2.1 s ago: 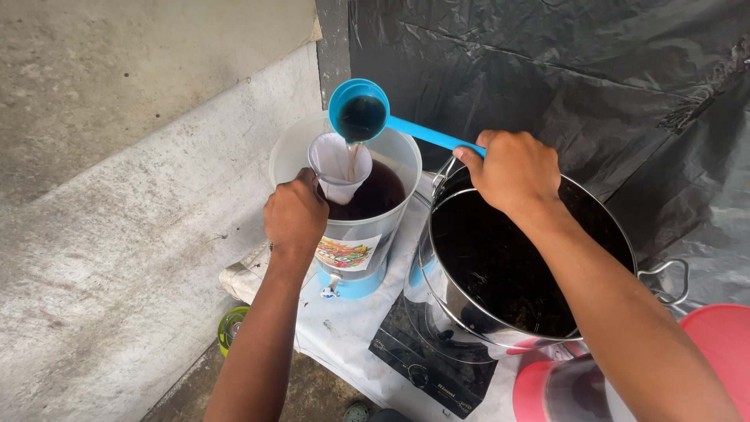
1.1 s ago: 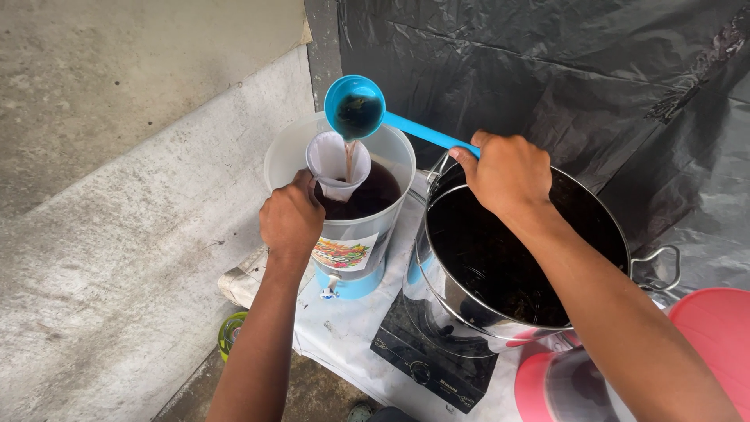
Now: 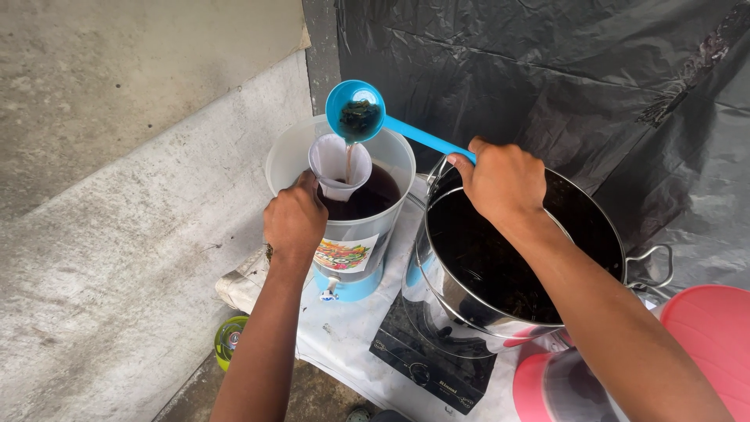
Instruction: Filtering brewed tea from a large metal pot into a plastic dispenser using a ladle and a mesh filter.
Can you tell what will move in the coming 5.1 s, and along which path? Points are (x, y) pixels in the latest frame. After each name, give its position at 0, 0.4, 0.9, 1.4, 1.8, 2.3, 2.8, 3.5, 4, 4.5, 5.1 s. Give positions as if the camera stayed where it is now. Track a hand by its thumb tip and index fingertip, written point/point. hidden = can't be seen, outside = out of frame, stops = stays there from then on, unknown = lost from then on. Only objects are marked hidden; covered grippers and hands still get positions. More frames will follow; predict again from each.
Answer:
blue plastic ladle: (370, 117) (370, 119) (368, 121) (368, 118) (366, 118) (362, 116) (361, 116) (446, 84) (530, 199) (498, 249) (483, 261)
white mesh filter: (340, 165) (340, 167) (339, 168) (338, 167) (339, 168) (339, 167) (339, 166) (338, 162) (341, 156) (341, 125) (332, 95)
left hand: (312, 189)/(313, 189) (312, 189)/(312, 189) (311, 189)/(311, 189) (312, 189)/(312, 189) (314, 189)/(312, 188) (313, 189)/(312, 187) (313, 190)/(312, 189) (307, 188)/(309, 188) (303, 186)/(311, 184) (301, 159)/(307, 161) (289, 136)/(296, 138)
right hand: (456, 160)/(473, 156) (455, 162)/(472, 155) (454, 167)/(471, 157) (454, 169)/(471, 160) (453, 173)/(471, 163) (454, 175)/(469, 169) (457, 175)/(469, 170) (554, 157)/(555, 166) (658, 223)/(670, 250) (581, 259)/(577, 264) (545, 264)/(549, 284)

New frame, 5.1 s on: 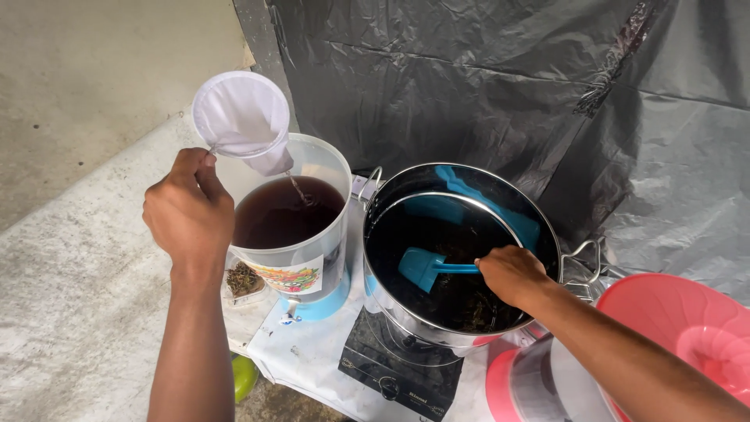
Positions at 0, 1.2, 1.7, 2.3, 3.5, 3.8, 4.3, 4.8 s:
blue plastic ladle: (431, 267) (441, 299) (402, 272) (442, 265) (431, 305) (410, 280) (441, 269) (465, 285)
white mesh filter: (243, 118) (270, 151) (276, 153) (276, 155) (263, 158) (265, 159) stops
left hand: (200, 164)/(209, 166) (236, 187)/(242, 188) (239, 185)/(245, 185) (240, 188)/(247, 190) (228, 192)/(236, 188) (229, 193)/(237, 190) stops
right hand: (490, 265)/(496, 284) (493, 298)/(507, 306) (491, 272)/(455, 266) (497, 271)/(502, 293) (496, 293)/(495, 302) (482, 279)/(464, 284) (502, 279)/(493, 292) (516, 293)/(504, 304)

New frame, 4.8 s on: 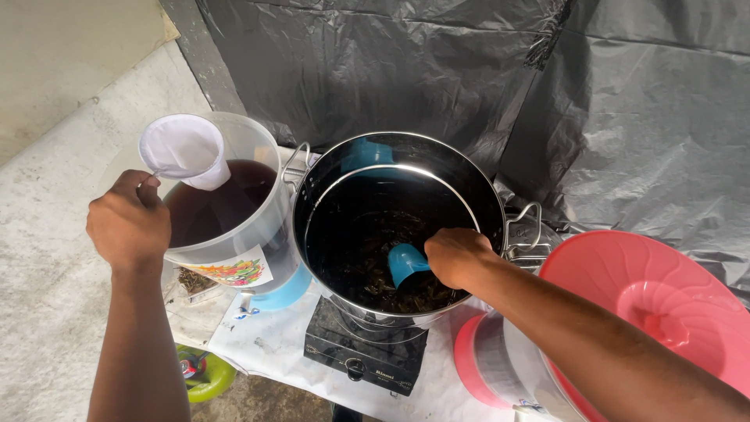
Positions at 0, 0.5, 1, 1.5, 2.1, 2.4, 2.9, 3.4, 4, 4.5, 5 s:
blue plastic ladle: (412, 263) (399, 286) (360, 274) (377, 237) (406, 254) (391, 268) (364, 246) (397, 229) (407, 254) (373, 267) (378, 235)
right hand: (464, 265)/(452, 278) (459, 272)/(456, 281) (435, 269)/(413, 273) (443, 252)/(416, 248) (462, 257)/(450, 272) (462, 263)/(451, 277) (427, 254)/(416, 260) (458, 251)/(447, 258) (461, 256)/(450, 269) (445, 263)/(438, 274) (434, 236)/(427, 241)

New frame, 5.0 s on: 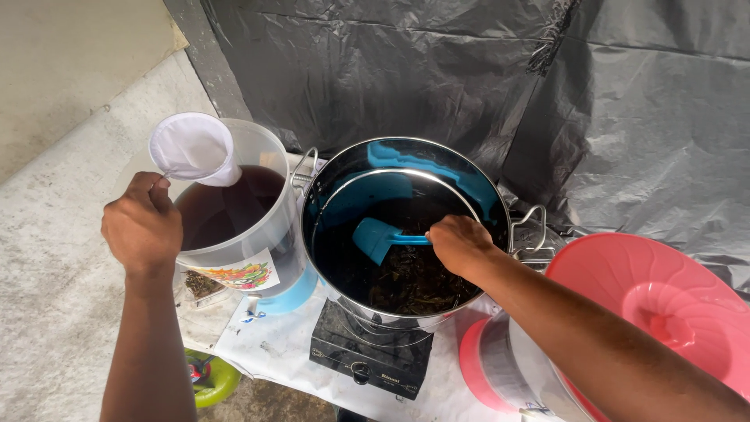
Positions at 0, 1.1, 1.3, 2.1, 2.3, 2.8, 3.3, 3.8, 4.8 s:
blue plastic ladle: (384, 238) (426, 266) (417, 277) (370, 260) (374, 251) (375, 229) (397, 231) (390, 235) (401, 238)
right hand: (440, 239)/(433, 244) (479, 261)/(467, 273) (475, 265)/(468, 273) (441, 251)/(414, 254) (455, 252)/(436, 250) (472, 243)/(450, 241) (456, 257)/(450, 265) (446, 251)/(442, 265) (445, 256)/(442, 262)

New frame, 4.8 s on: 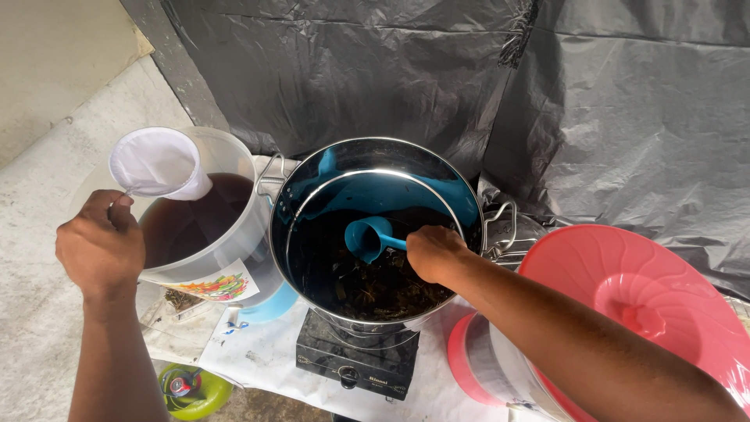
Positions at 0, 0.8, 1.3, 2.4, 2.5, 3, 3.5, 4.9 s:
blue plastic ladle: (379, 239) (383, 240) (384, 241) (385, 241) (385, 240) (385, 240) (389, 238) (377, 214)
right hand: (423, 255)/(420, 262) (427, 256)/(425, 263) (428, 257)/(425, 264) (428, 256)/(425, 263) (427, 256)/(425, 263) (427, 257)/(426, 265) (438, 247)/(433, 251) (442, 213)/(482, 225)

